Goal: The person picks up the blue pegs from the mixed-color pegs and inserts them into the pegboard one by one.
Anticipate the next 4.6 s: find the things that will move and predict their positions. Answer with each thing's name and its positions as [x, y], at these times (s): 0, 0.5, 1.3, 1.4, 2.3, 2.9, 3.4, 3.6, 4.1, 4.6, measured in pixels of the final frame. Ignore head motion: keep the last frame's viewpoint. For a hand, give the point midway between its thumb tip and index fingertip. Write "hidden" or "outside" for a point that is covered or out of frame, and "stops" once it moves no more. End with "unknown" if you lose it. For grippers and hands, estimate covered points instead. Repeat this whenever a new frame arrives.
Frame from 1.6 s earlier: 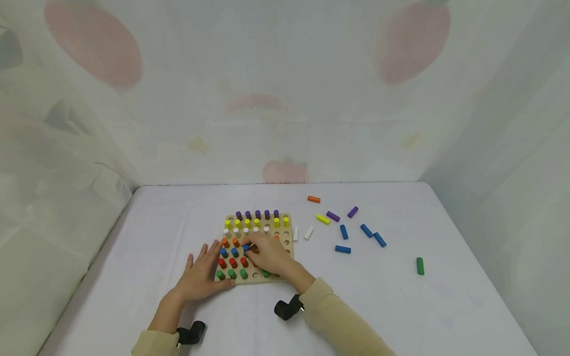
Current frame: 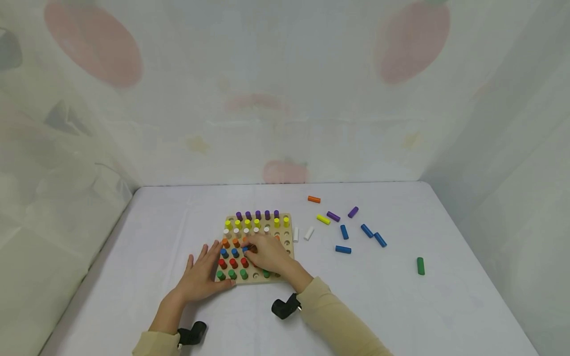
right hand: [236, 251] [238, 247] [269, 245] [273, 244] [321, 235] [334, 239] [337, 244] [336, 246] [334, 250] [334, 251]

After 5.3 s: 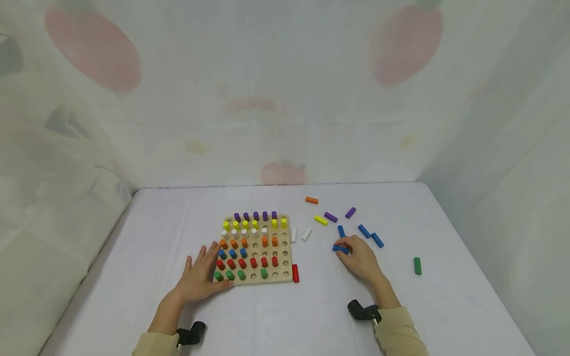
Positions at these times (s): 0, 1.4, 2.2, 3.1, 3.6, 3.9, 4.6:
blue peg: [340, 248] [316, 239] [290, 237] [269, 241] [262, 243] [258, 245] [254, 248]
right hand: [331, 251] [307, 242] [281, 238] [259, 243] [252, 245] [249, 247] [245, 251]

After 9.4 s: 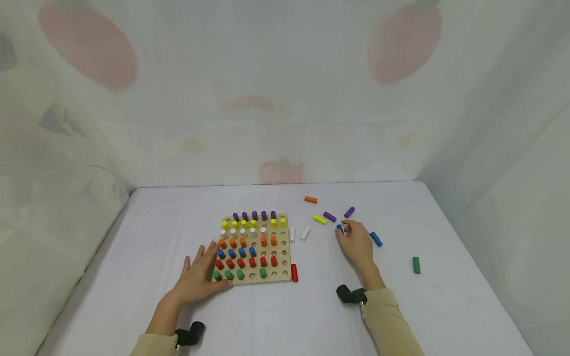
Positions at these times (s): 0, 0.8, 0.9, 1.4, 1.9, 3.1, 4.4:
blue peg: [340, 229] [342, 231] [342, 231] [343, 230] [343, 229] [330, 228] [298, 233]
right hand: [334, 228] [333, 230] [333, 230] [334, 230] [335, 229] [321, 229] [290, 235]

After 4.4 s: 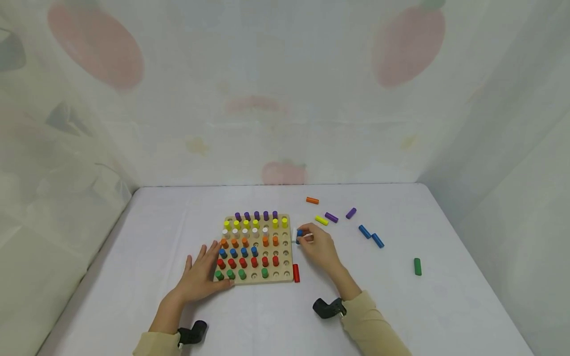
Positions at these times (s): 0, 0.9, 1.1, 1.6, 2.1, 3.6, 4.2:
blue peg: [300, 233] [280, 237] [276, 239] [269, 245] [266, 248] stops
right hand: [292, 236] [272, 239] [268, 241] [261, 247] [259, 250] [258, 249] [268, 244]

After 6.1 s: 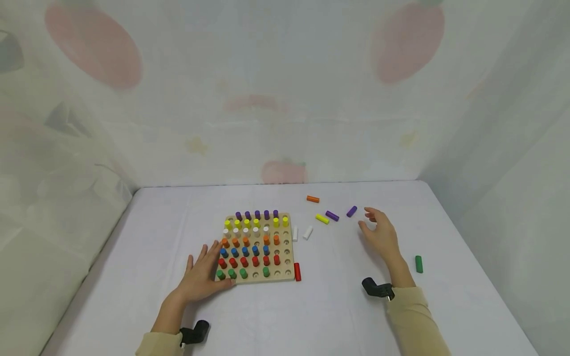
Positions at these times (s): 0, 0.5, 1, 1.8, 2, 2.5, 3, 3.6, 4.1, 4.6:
blue peg: [365, 228] [365, 228] [365, 227] [366, 228] [365, 228] [362, 223] [353, 223] [343, 224] [333, 228] [323, 231]
right hand: [357, 216] [358, 222] [359, 227] [359, 229] [358, 228] [354, 224] [347, 225] [336, 226] [326, 231] [316, 233]

